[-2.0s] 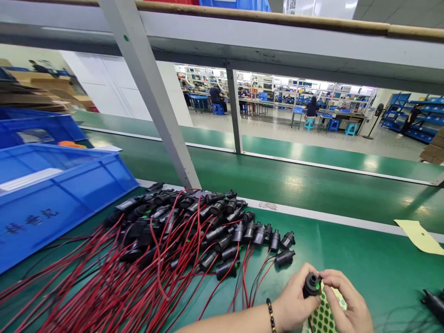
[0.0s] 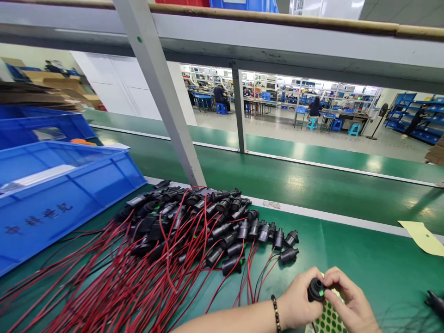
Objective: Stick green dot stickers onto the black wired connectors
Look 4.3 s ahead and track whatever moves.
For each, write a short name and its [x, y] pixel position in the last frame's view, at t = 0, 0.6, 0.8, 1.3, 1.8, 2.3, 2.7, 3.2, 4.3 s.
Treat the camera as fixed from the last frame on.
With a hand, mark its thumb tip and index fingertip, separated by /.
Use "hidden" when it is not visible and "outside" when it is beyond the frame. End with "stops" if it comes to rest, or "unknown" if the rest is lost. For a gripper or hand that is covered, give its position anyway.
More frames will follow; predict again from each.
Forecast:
black connector with red and black wires: [316, 290] [314, 286] [314, 288] [314, 285] [314, 285] [313, 287] [315, 287] [316, 289] [310, 270]
left hand: [321, 312]/[321, 292] [319, 309]/[321, 290] [318, 309]/[321, 292] [318, 306]/[322, 289] [317, 306]/[319, 290] [316, 306]/[319, 290] [319, 306]/[320, 290] [318, 308]/[321, 293] [319, 290]/[313, 269]
right hand: [327, 290]/[324, 291] [324, 294]/[318, 294] [326, 296]/[319, 300] [326, 295]/[318, 293] [325, 294]/[317, 293] [327, 294]/[318, 294] [332, 292]/[322, 291] [334, 294]/[326, 295] [338, 283]/[332, 278]

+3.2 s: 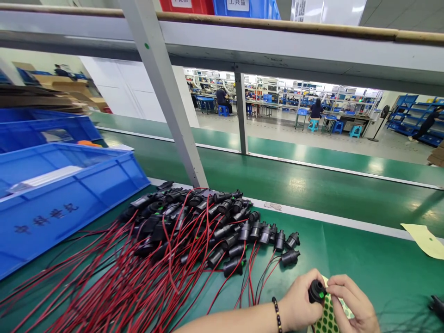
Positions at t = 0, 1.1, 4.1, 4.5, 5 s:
black connector with red and black wires: [317, 291] [312, 272] hidden hidden hidden
black connector with red and black wires: hidden hidden [321, 274] [312, 282] [314, 285]
left hand: [320, 311]/[322, 295] [320, 292]/[315, 271] [332, 285]/[332, 290] [318, 299]/[317, 300] [319, 306]/[316, 301]
right hand: [335, 296]/[327, 297] [340, 285]/[334, 281] [338, 301]/[333, 288] [346, 274]/[341, 277] [362, 297]/[356, 296]

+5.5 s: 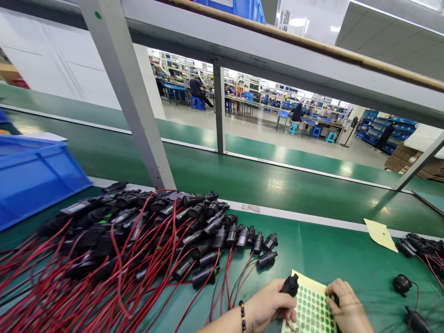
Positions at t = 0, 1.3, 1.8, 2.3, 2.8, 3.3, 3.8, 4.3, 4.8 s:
green dot sticker: hidden hidden [304, 271] [299, 280] [293, 287] stops
left hand: [294, 307]/[294, 302] [295, 310]/[293, 304] [296, 303]/[293, 288] [297, 299]/[294, 285] [296, 295]/[291, 285] [291, 297]/[292, 284] [287, 299]/[292, 284] stops
right hand: [331, 298]/[328, 300] [331, 297]/[330, 306] [307, 274]/[306, 280] [304, 280]/[303, 288] [296, 288]/[294, 294] [296, 288]/[295, 295] [296, 289]/[293, 296] [298, 285]/[298, 286] [295, 298]/[289, 290]

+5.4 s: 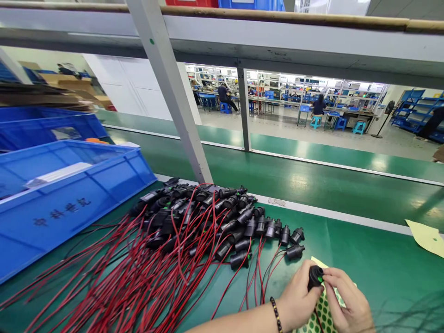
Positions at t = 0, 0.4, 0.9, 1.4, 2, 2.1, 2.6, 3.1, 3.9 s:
left hand: [317, 290]/[319, 278] [314, 289]/[319, 277] [322, 292]/[318, 279] [321, 281]/[318, 281] [324, 286]/[320, 274] [326, 292]/[320, 275] [329, 300]/[321, 277] [329, 300]/[321, 276] [328, 306]/[322, 278]

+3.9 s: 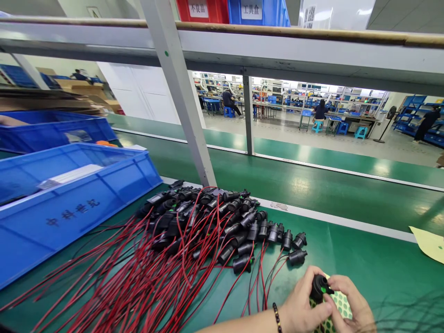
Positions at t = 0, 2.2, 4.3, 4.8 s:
black connector with red and black wires: [319, 288] [302, 251] hidden hidden
left hand: [332, 313]/[325, 284] [302, 260]/[301, 237] [328, 298]/[326, 289] [334, 310]/[329, 296]
right hand: [328, 299]/[329, 291] [339, 285]/[335, 283] [363, 295]/[356, 297] [360, 301]/[354, 303]

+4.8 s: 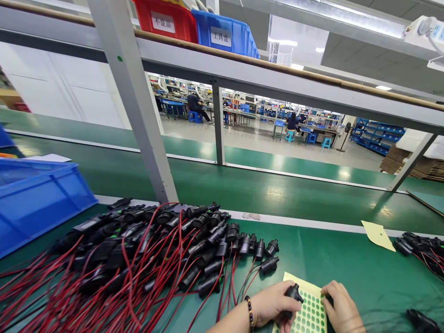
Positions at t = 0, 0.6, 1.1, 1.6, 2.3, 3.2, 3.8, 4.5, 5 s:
black connector with red and black wires: [291, 298] [290, 286] stops
green dot sticker: hidden [315, 270] [299, 278] [297, 282] [295, 285] [294, 285] [293, 284] [292, 284] hidden
left hand: [303, 310]/[299, 299] [302, 300]/[294, 283] [294, 297]/[293, 280] [295, 298]/[295, 281] [295, 299]/[296, 282] [294, 301]/[295, 283] [296, 303]/[296, 284] [295, 299]/[294, 282] [290, 299]/[294, 283]
right hand: [327, 297]/[323, 301] [316, 271]/[317, 279] [302, 280]/[300, 288] [297, 286]/[296, 292] [298, 287]/[296, 290] [302, 284]/[300, 284] [298, 291]/[294, 289] [299, 292]/[293, 284] [295, 296]/[291, 287]

